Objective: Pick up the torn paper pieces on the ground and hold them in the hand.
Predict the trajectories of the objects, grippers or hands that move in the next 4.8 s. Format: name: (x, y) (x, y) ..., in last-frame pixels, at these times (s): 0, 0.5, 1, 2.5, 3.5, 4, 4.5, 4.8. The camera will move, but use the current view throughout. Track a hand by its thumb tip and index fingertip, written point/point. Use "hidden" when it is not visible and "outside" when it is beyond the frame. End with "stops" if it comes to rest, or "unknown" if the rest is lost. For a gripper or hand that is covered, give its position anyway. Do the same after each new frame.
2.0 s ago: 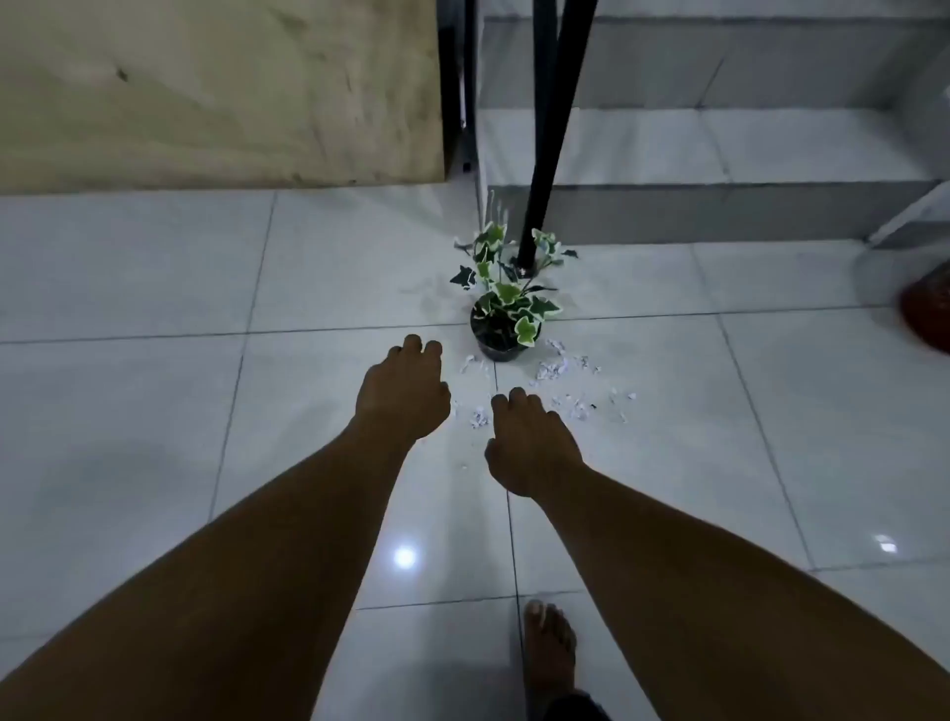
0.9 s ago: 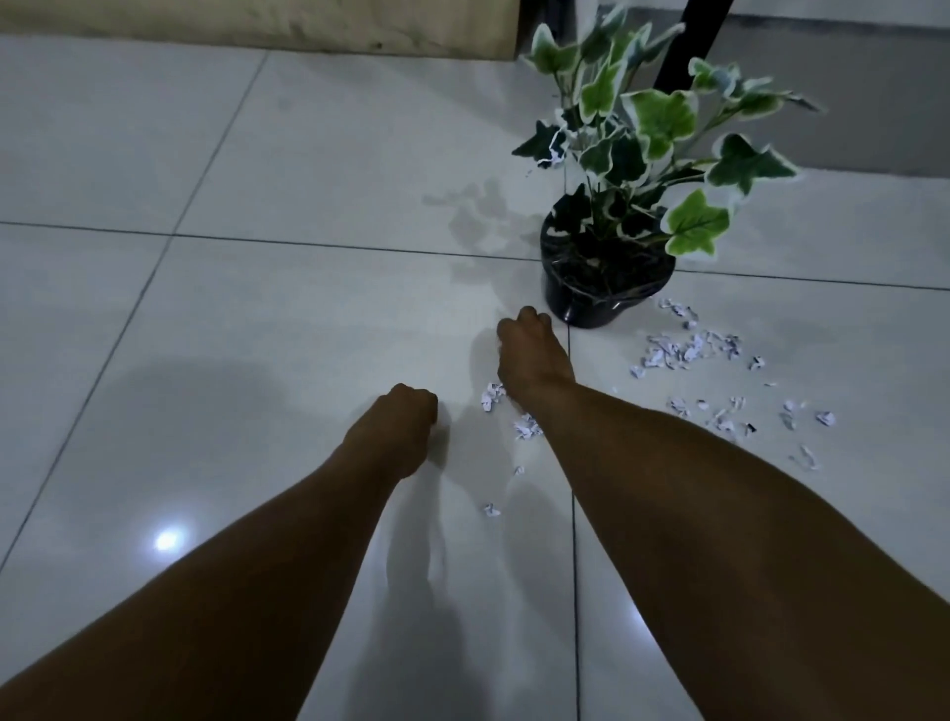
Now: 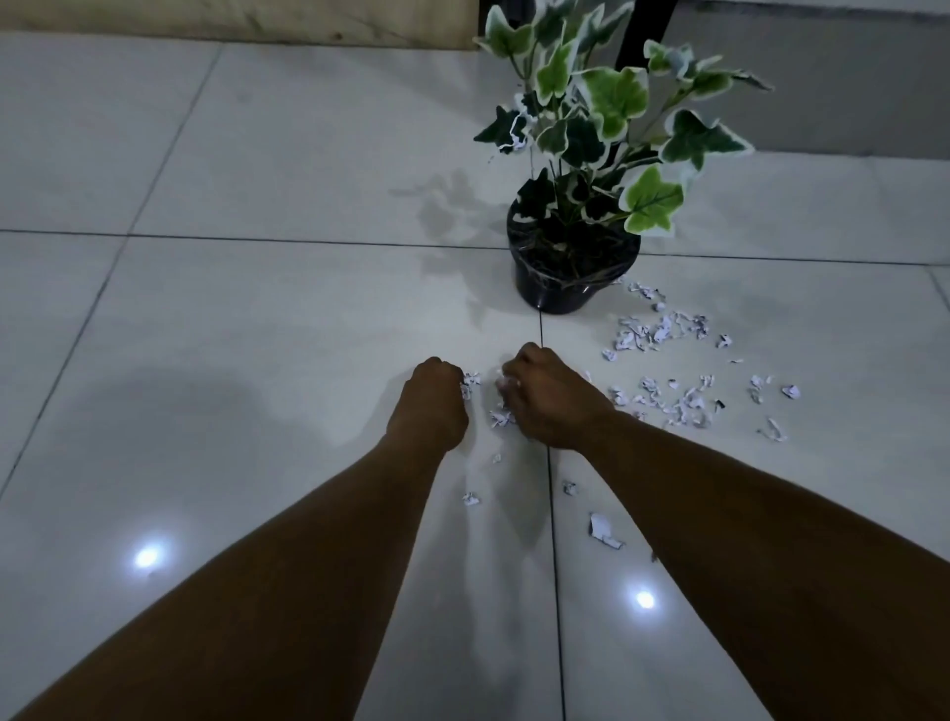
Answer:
torn white paper pieces: (505, 389) (510, 417) (499, 412) (523, 407) (553, 419) (560, 430) (563, 438) (574, 434)
left hand: (447, 399)/(453, 397) (495, 425)/(497, 426) (476, 429)/(476, 402) (514, 406)/(501, 385) (490, 526)/(475, 485) (483, 422)/(487, 406) (498, 408)/(499, 396) (516, 414)/(510, 412)
right hand: (502, 385)/(506, 377) (520, 425)/(512, 420) (509, 410)/(498, 411) (535, 405)/(516, 402) (548, 388)/(561, 420) (557, 421)/(553, 430) (540, 433)/(561, 431) (575, 440)/(570, 438)

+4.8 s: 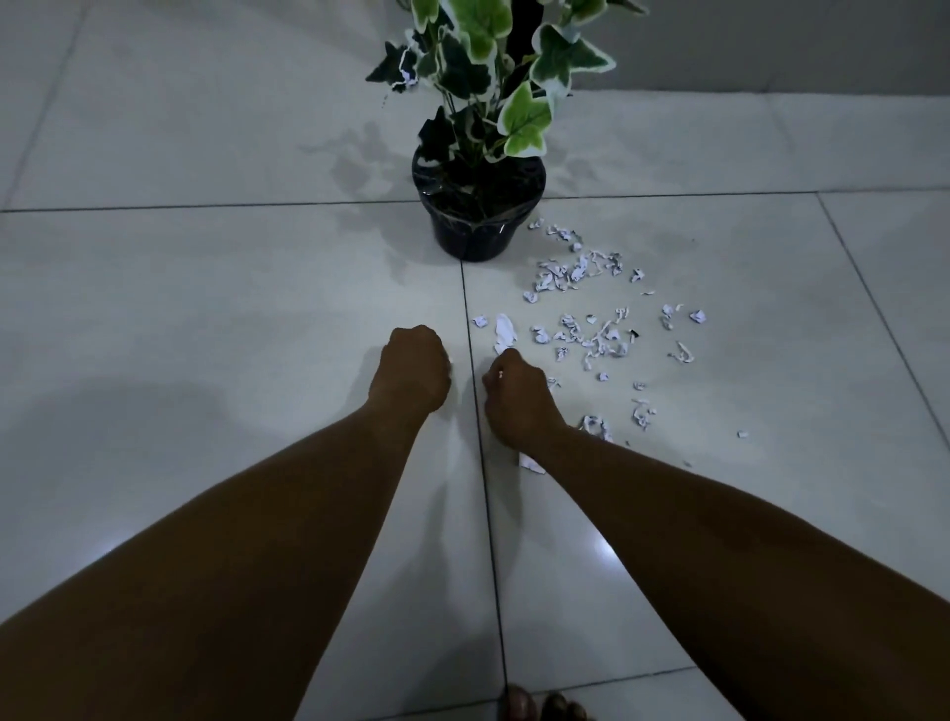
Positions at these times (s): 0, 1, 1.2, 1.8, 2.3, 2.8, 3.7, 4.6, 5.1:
torn white paper pieces: (500, 375) (576, 429) (588, 440) (626, 464) (670, 449) (635, 428) (638, 420) (705, 470) (681, 479)
left hand: (439, 360)/(435, 358) (537, 471)/(503, 415) (551, 479)/(533, 441) (619, 443)/(631, 434) (578, 426)/(588, 401) (571, 420)/(572, 398) (619, 434)/(632, 430) (610, 464)/(617, 439) (655, 490)/(640, 462)
right hand: (498, 379)/(495, 378) (586, 373)/(579, 413) (599, 387)/(584, 428) (629, 419)/(616, 440) (678, 412)/(661, 430) (635, 413)/(642, 401) (636, 405)/(615, 424) (710, 451)/(721, 456) (686, 466)/(688, 460)

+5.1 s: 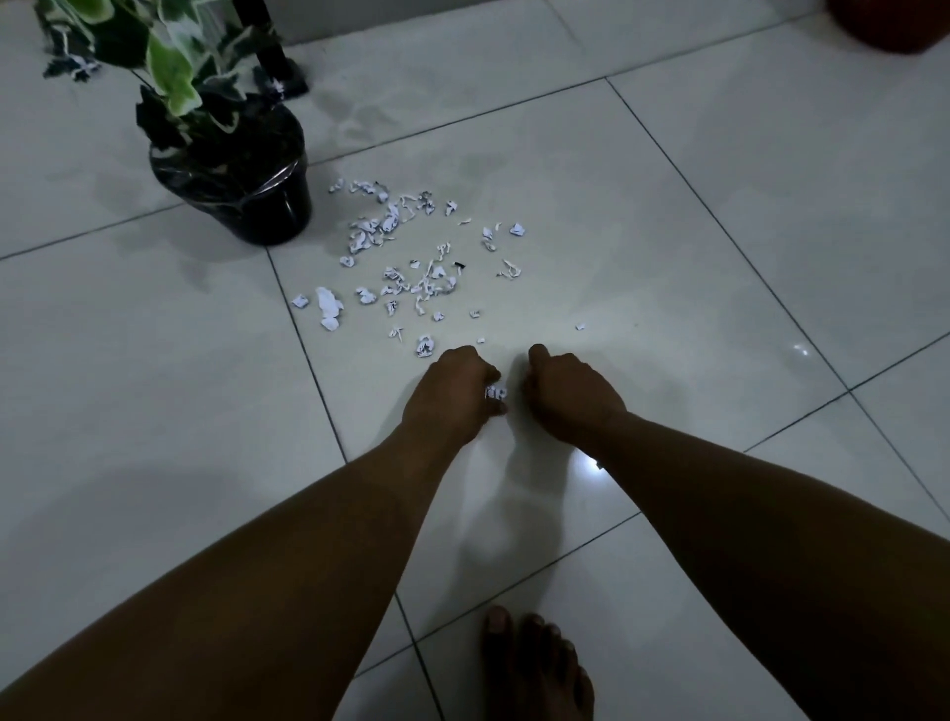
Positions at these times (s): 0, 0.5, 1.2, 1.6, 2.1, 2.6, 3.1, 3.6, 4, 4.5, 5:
torn white paper pieces: (533, 387) (519, 363) (545, 384) (545, 374) (627, 407) (618, 394) (592, 340) (577, 334) (530, 321) (478, 354) (473, 317)
left hand: (507, 405)/(492, 384) (515, 365)/(516, 356) (542, 366)/(544, 354) (520, 370)/(533, 338) (593, 457)/(592, 423) (601, 389)/(606, 382) (537, 361)/(544, 338) (447, 350)/(433, 318) (417, 353)/(420, 334) (466, 337)/(461, 332) (354, 313)/(318, 289)
right hand: (532, 373)/(537, 367) (532, 353)/(539, 370) (554, 359)/(549, 374) (550, 331)/(535, 375) (639, 338)/(627, 392) (635, 336)/(617, 380) (600, 323)/(590, 343) (583, 332)/(584, 323) (516, 320)/(502, 337) (468, 310)/(460, 340) (465, 260)/(466, 315)

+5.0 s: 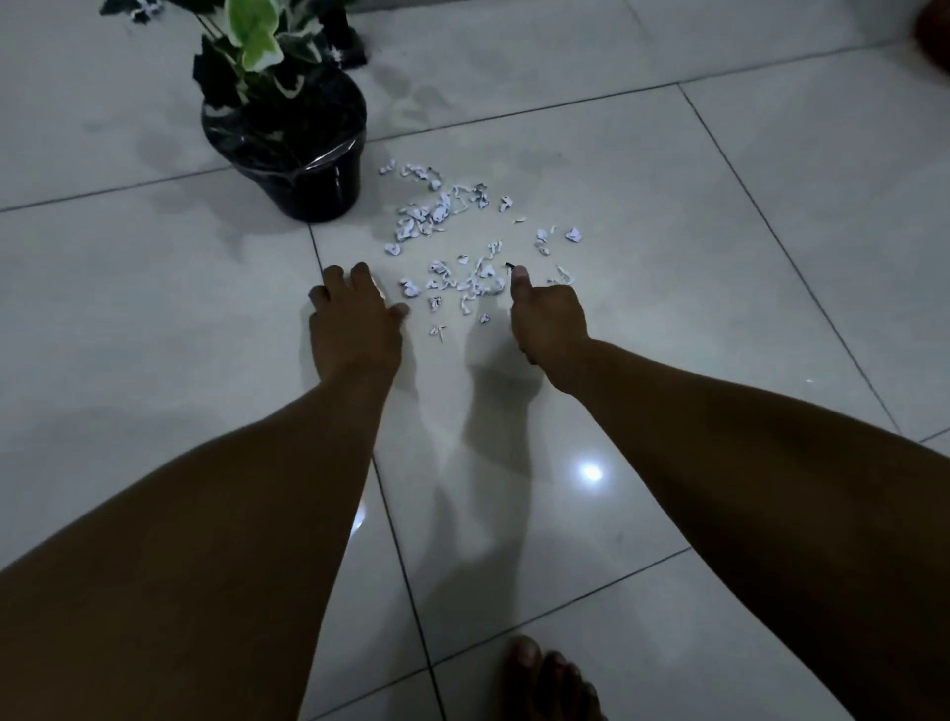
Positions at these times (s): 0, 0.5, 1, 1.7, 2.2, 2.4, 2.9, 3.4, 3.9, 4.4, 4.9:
torn white paper pieces: (524, 324) (485, 330) (474, 332) (512, 335) (525, 328) (521, 326) (489, 323) (502, 331) (507, 359) (506, 361) (586, 294)
left hand: (397, 305)/(360, 276) (392, 309)/(409, 320) (477, 330)/(466, 320) (460, 333)/(483, 318) (422, 340)/(401, 316) (420, 340)/(416, 313) (419, 343)/(402, 316) (436, 340)/(441, 339) (494, 344)/(495, 332) (484, 357)/(479, 330) (445, 333)/(443, 317)
right hand: (522, 262)/(517, 321) (476, 277)/(471, 322) (484, 304)/(465, 327) (502, 281)/(505, 315) (515, 309)/(534, 305) (524, 317)/(532, 308) (490, 322)/(482, 295) (498, 335)/(499, 334) (492, 322)/(489, 337) (498, 308)/(495, 348) (580, 264)/(591, 294)

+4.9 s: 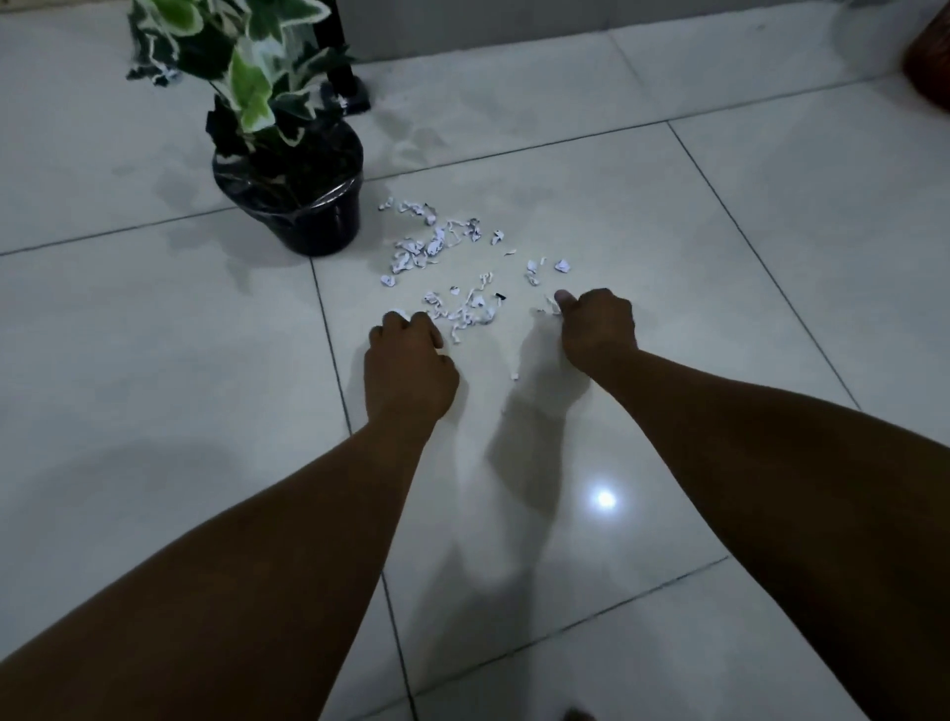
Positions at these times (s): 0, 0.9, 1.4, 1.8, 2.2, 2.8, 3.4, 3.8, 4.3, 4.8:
torn white paper pieces: (574, 318) (470, 313) (504, 316) (504, 325) (502, 325) (517, 329) (537, 303) (568, 256) (543, 266) (529, 302)
left hand: (436, 356)/(435, 341) (451, 294)/(466, 311) (482, 324)/(484, 312) (500, 301)/(508, 291) (501, 301)/(493, 290) (497, 312)/(483, 271) (533, 286)/(536, 289) (466, 294)/(463, 275) (491, 295)/(468, 278) (484, 318)/(484, 309)
right hand: (567, 290)/(579, 318) (466, 316)/(465, 294) (493, 288)/(498, 322) (502, 284)/(482, 305) (504, 302)/(495, 313) (516, 273)/(506, 308) (529, 247)/(523, 292) (571, 232)/(565, 252) (532, 240)/(557, 246) (533, 290)/(529, 288)

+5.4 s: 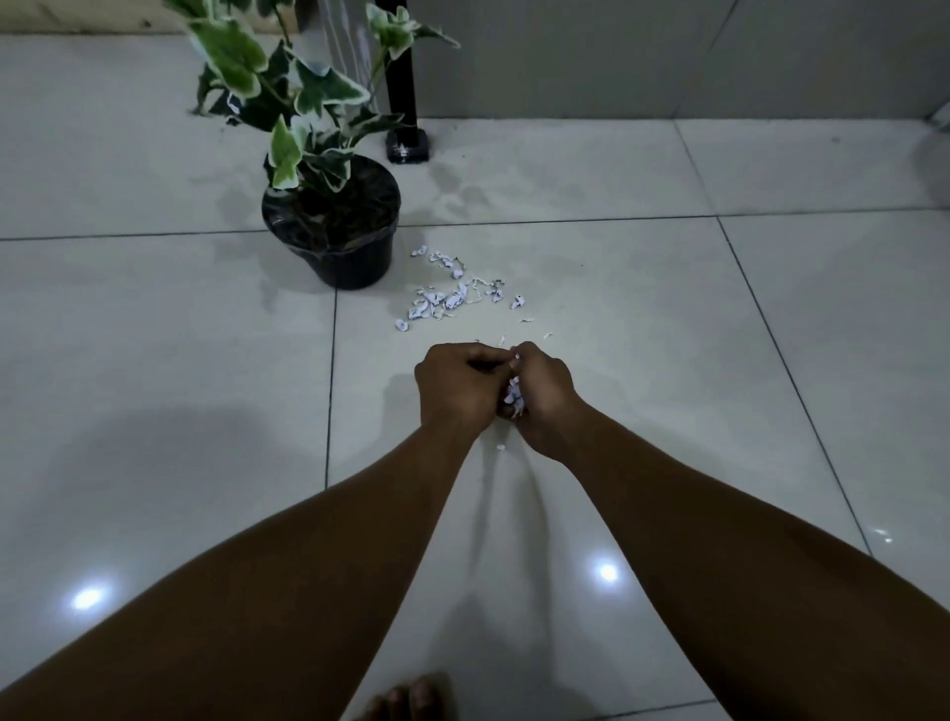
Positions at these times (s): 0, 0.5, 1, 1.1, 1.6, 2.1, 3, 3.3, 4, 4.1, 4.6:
torn white paper pieces: (514, 391) (508, 399) (557, 382) (560, 385) (574, 399) (560, 427) (527, 372) (521, 302) (458, 283) (452, 282) (486, 306)
left hand: (511, 363)/(513, 356) (497, 369)/(508, 359) (463, 460)/(456, 435) (456, 460)/(458, 441) (502, 450)/(512, 438) (529, 413)/(532, 411) (468, 353)/(479, 347) (412, 313)/(391, 309) (432, 272)/(441, 274) (426, 273)/(428, 265) (442, 287)/(437, 248)
right hand: (513, 361)/(505, 370) (508, 345)/(496, 371) (543, 348)/(534, 392) (548, 353)/(538, 397) (562, 366)/(551, 405) (558, 382)/(552, 417) (520, 336)/(511, 372) (511, 282)/(516, 296) (456, 308)/(464, 266) (460, 310)/(454, 270) (482, 305)/(496, 320)

